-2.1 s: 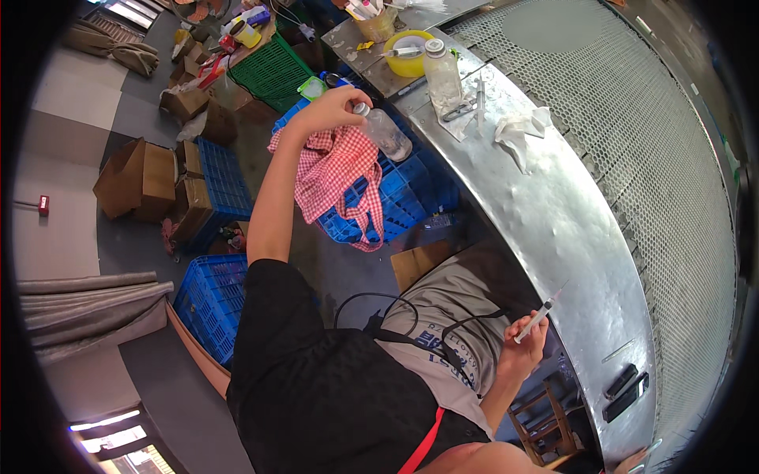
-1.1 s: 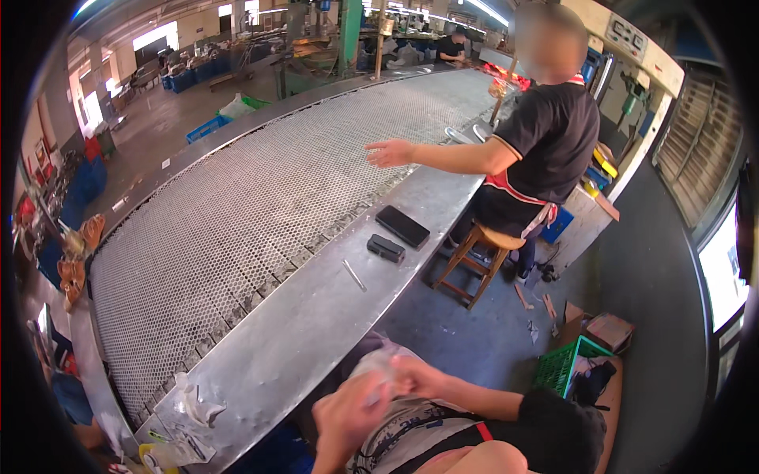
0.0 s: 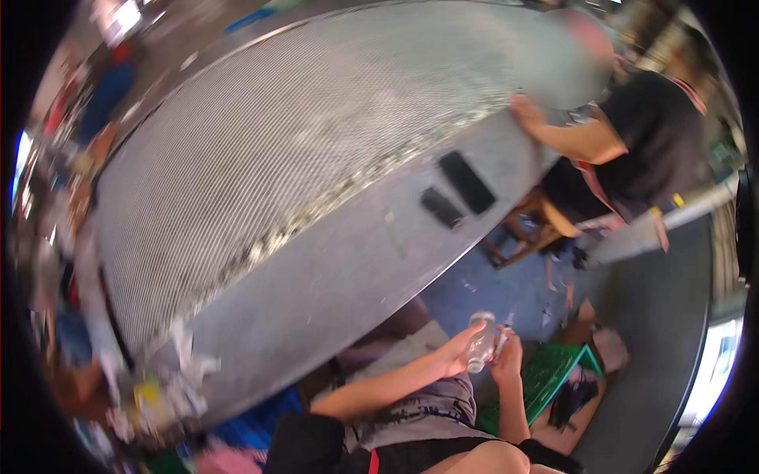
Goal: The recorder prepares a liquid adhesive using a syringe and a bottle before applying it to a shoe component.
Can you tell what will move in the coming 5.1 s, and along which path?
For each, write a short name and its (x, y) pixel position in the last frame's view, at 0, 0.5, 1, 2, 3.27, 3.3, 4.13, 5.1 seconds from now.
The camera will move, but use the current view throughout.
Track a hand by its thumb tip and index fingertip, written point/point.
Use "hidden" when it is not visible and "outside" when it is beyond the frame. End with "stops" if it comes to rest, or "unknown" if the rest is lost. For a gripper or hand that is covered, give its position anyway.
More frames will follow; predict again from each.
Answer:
clear plastic bottle: (480, 341) (465, 318) (470, 324) (465, 323) (467, 322) (467, 322) (472, 315) (482, 313)
syringe with needle: (503, 335) (498, 363) (490, 370) (485, 372) (482, 376) (482, 376) (482, 365) (489, 366)
left hand: (481, 321)/(494, 335) (460, 303)/(471, 316) (465, 308)/(475, 320) (459, 307)/(476, 325) (470, 309)/(471, 323) (471, 310)/(472, 323) (481, 328)/(481, 325) (488, 324)/(499, 327)
right hand: (508, 334)/(497, 335) (499, 377)/(502, 360) (492, 383)/(492, 368) (484, 384)/(490, 369) (479, 384)/(488, 367) (479, 384)/(488, 367) (481, 374)/(486, 360) (485, 373)/(494, 355)

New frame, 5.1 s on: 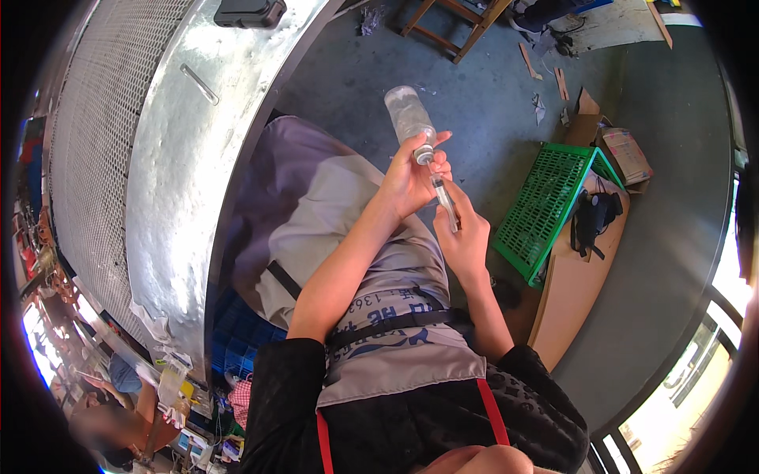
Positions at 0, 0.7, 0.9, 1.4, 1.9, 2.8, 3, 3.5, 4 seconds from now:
clear plastic bottle: (410, 122) (414, 119) (420, 119) (413, 136) (395, 114) (379, 106) (376, 110) (381, 109) (382, 107)
syringe with needle: (445, 199) (446, 204) (445, 205) (450, 204) (435, 182) (420, 176) (418, 178) (419, 184) (418, 185)
left hand: (422, 136)/(447, 136) (432, 145)/(446, 147) (432, 144)/(448, 150) (430, 148)/(446, 167) (426, 139)/(429, 157) (413, 129)/(416, 149) stops
right hand: (442, 211)/(448, 181) (445, 217)/(450, 188) (445, 220)/(450, 190) (450, 217)/(454, 191) (439, 200)/(440, 178) (422, 189)/(428, 182) (424, 195)/(426, 189) (428, 211)/(427, 219) (427, 214)/(427, 220)

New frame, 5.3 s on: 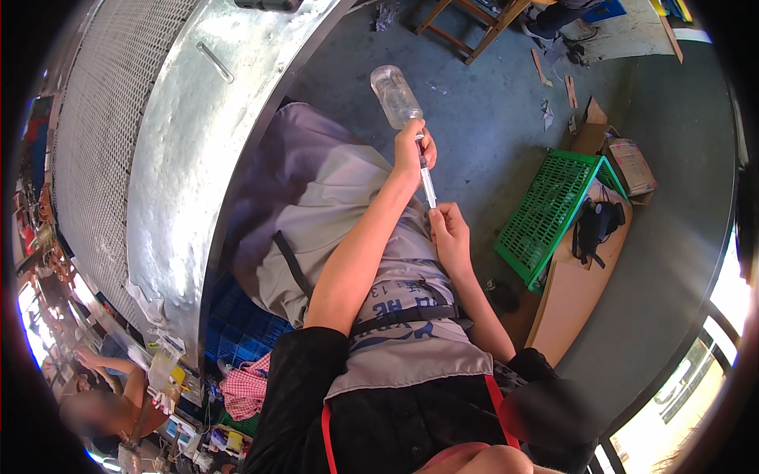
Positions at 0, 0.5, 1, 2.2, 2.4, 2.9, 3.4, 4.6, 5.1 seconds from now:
clear plastic bottle: hidden (398, 97) (405, 90) (406, 79) (404, 78) (404, 76) (404, 74) (399, 102) (403, 116)
syringe with needle: (427, 181) (426, 182) (427, 183) (428, 185) (427, 185) (426, 185) (426, 183) (434, 180) (488, 188)

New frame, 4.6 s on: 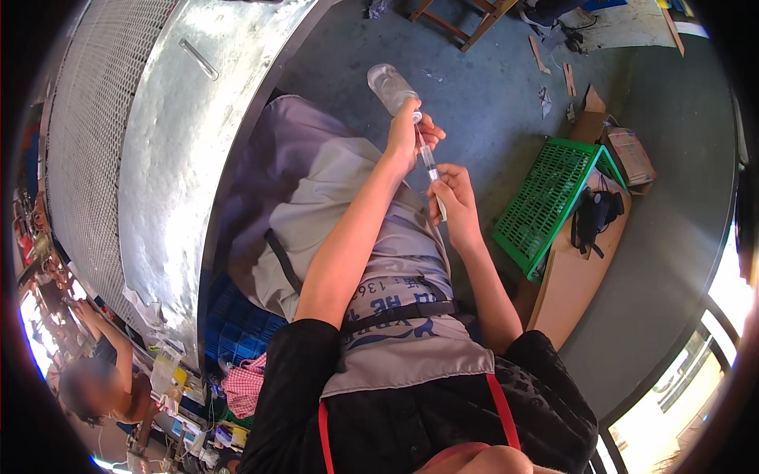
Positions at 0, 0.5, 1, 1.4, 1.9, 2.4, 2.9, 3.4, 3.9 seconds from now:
syringe with needle: (432, 172) (487, 180) (482, 185) (470, 185) (463, 186) (466, 192) (461, 192) (470, 188) (477, 179)
right hand: (436, 182)/(436, 170) (500, 186)/(489, 177) (494, 184)/(485, 178) (477, 178)/(472, 173) (468, 182)/(464, 179) (472, 186)/(466, 185) (461, 192)/(463, 190) (476, 182)/(474, 184) (484, 174)/(477, 170)

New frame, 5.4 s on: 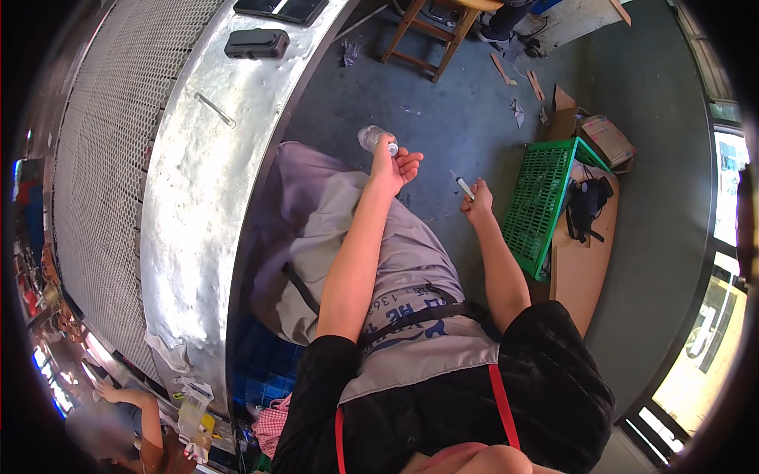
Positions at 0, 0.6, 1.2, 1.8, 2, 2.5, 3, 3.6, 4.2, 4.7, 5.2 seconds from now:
clear plastic bottle: (376, 140) (368, 137) (370, 134) (371, 116) (364, 108) (373, 93) (383, 73) (400, 64) (377, 47) (391, 38) (395, 33)
syringe with needle: (464, 186) (414, 168) (415, 165) (414, 162) (410, 163) (422, 170) (426, 168) (425, 166) (423, 164) stops
left hand: (392, 136)/(404, 152) (383, 132)/(403, 139) (388, 130)/(403, 143) (400, 127)/(409, 145) (397, 122)/(405, 140) (410, 123)/(414, 145) (432, 120)/(431, 136) (456, 125)/(454, 133) (440, 110)/(428, 137) (446, 102)/(431, 130) (449, 100)/(433, 128)
right hand: (479, 178)/(475, 191) (432, 165)/(425, 192) (433, 160)/(427, 189) (425, 168)/(423, 185) (418, 179)/(414, 189) (431, 190)/(432, 175) (428, 186)/(427, 171) (432, 184)/(426, 173) (413, 185)/(415, 178) stops

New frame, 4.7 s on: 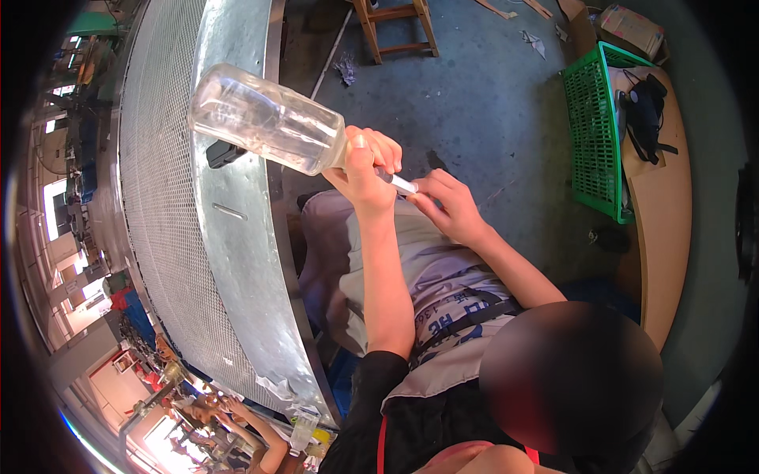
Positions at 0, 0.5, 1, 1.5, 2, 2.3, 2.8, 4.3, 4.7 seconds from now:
clear plastic bottle: (273, 122) (275, 113) (275, 113) (285, 106) (283, 105) (283, 105) (277, 104) (439, 159) (445, 145)
syringe with needle: (398, 182) (400, 180) (402, 181) (405, 180) (406, 179) (405, 179) (404, 179) (492, 170) (470, 170)
left hand: (361, 135)/(371, 164) (364, 130)/(374, 160) (364, 130)/(371, 159) (370, 127)/(376, 152) (368, 126)/(374, 152) (367, 125)/(373, 152) (361, 123)/(370, 151) (449, 166)/(437, 184) (454, 145)/(472, 163)
right hand: (412, 200)/(413, 190) (415, 197)/(414, 188) (417, 199)/(415, 189) (421, 198)/(418, 190) (422, 197)/(419, 190) (423, 199)/(419, 191) (424, 199)/(420, 191) (512, 199)/(510, 205) (483, 202)/(480, 203)

